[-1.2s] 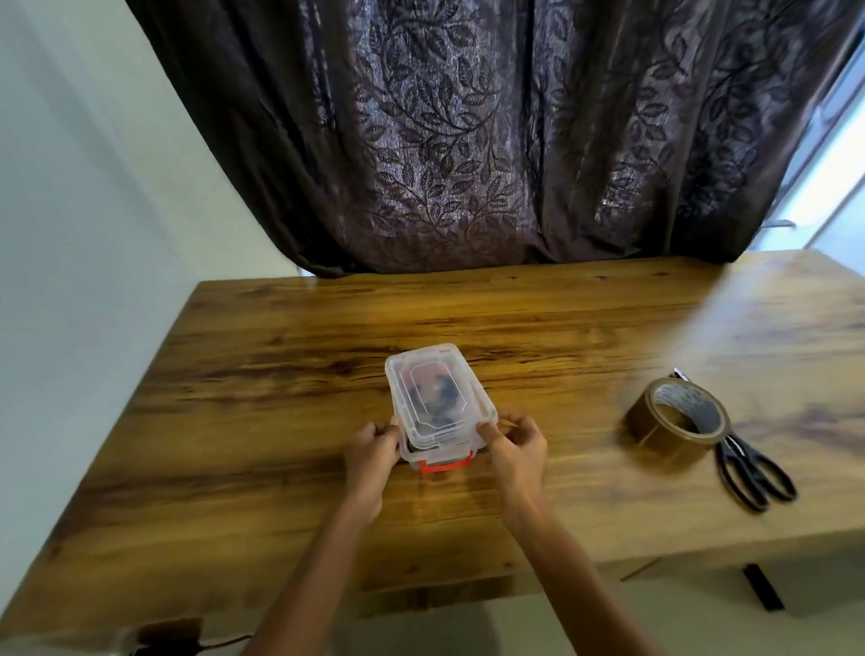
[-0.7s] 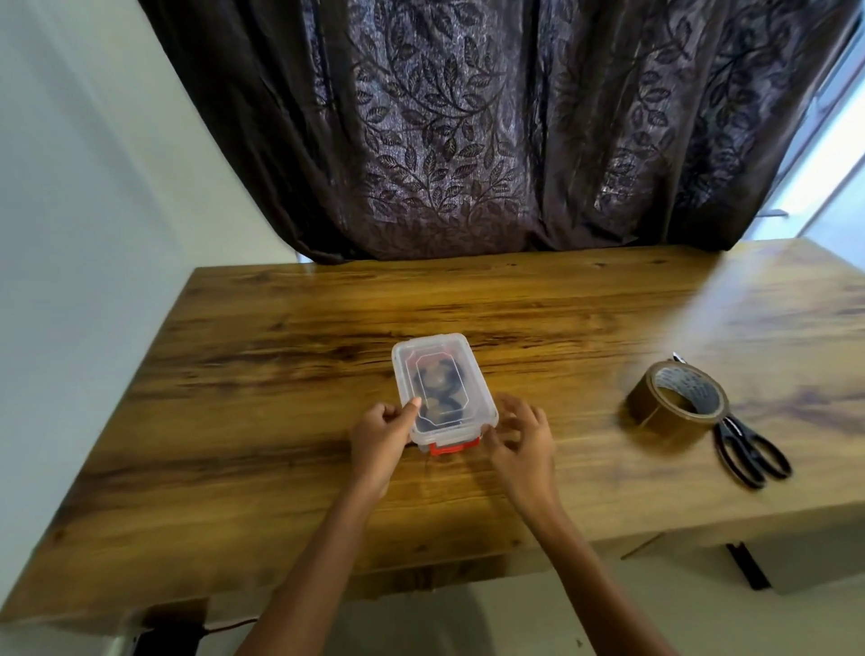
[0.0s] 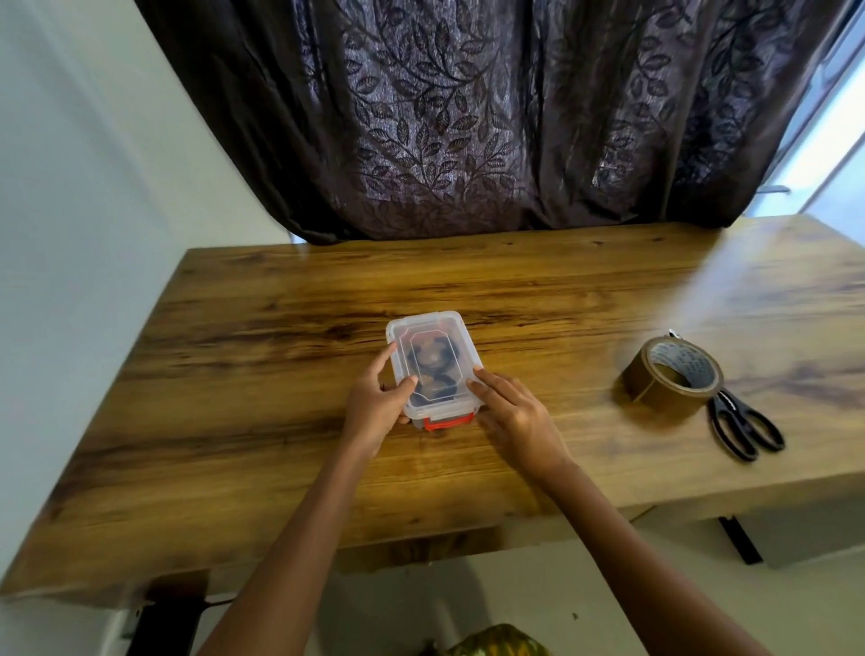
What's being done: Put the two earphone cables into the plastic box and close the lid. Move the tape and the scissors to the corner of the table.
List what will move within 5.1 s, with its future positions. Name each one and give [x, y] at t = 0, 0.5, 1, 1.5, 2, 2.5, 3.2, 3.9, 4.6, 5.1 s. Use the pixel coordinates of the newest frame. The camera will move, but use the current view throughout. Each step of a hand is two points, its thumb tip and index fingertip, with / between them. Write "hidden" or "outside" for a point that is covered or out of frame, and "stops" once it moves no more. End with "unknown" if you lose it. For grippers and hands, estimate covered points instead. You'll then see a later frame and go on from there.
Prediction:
clear plastic lidded box with red latches: [435, 368] [436, 369] [437, 367] [438, 367] [440, 368] [439, 369] [439, 369] [386, 358] [146, 408] [135, 412]
left hand: [416, 376]/[392, 337] [417, 376]/[391, 337] [418, 376]/[391, 339] [418, 376]/[391, 339] [419, 378]/[387, 335] [422, 375]/[390, 335] [421, 375]/[389, 334] [344, 358]/[341, 359] [50, 423]/[66, 424] [44, 435]/[34, 435]
right hand: [476, 416]/[471, 382] [477, 412]/[473, 380] [463, 416]/[468, 378] [460, 408]/[468, 386] [477, 294]/[473, 330] [444, 313]/[435, 305] [447, 312]/[434, 299] [426, 360]/[416, 353] [146, 432]/[149, 417] [122, 440]/[139, 420]

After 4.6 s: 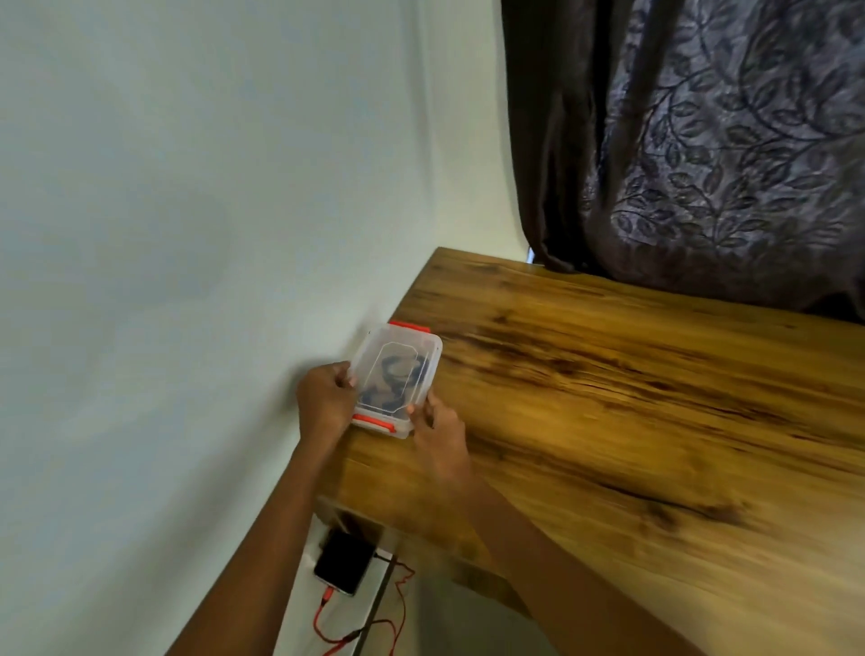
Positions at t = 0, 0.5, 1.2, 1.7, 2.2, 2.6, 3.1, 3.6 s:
clear plastic lidded box with red latches: [393, 377] [383, 376] [374, 376] stops
roll of brown tape: outside outside outside outside outside outside [792, 407] [482, 284]
black scissors: outside outside outside outside outside outside outside [574, 315]
left hand: [353, 372]/[358, 376] [344, 379]/[335, 375] [553, 373]/[550, 367] outside outside outside outside/[749, 368] [522, 301]/[460, 271]
right hand: [409, 405]/[409, 391] [390, 404]/[398, 390] [576, 407]/[581, 385] outside outside outside outside [556, 336]/[579, 340]

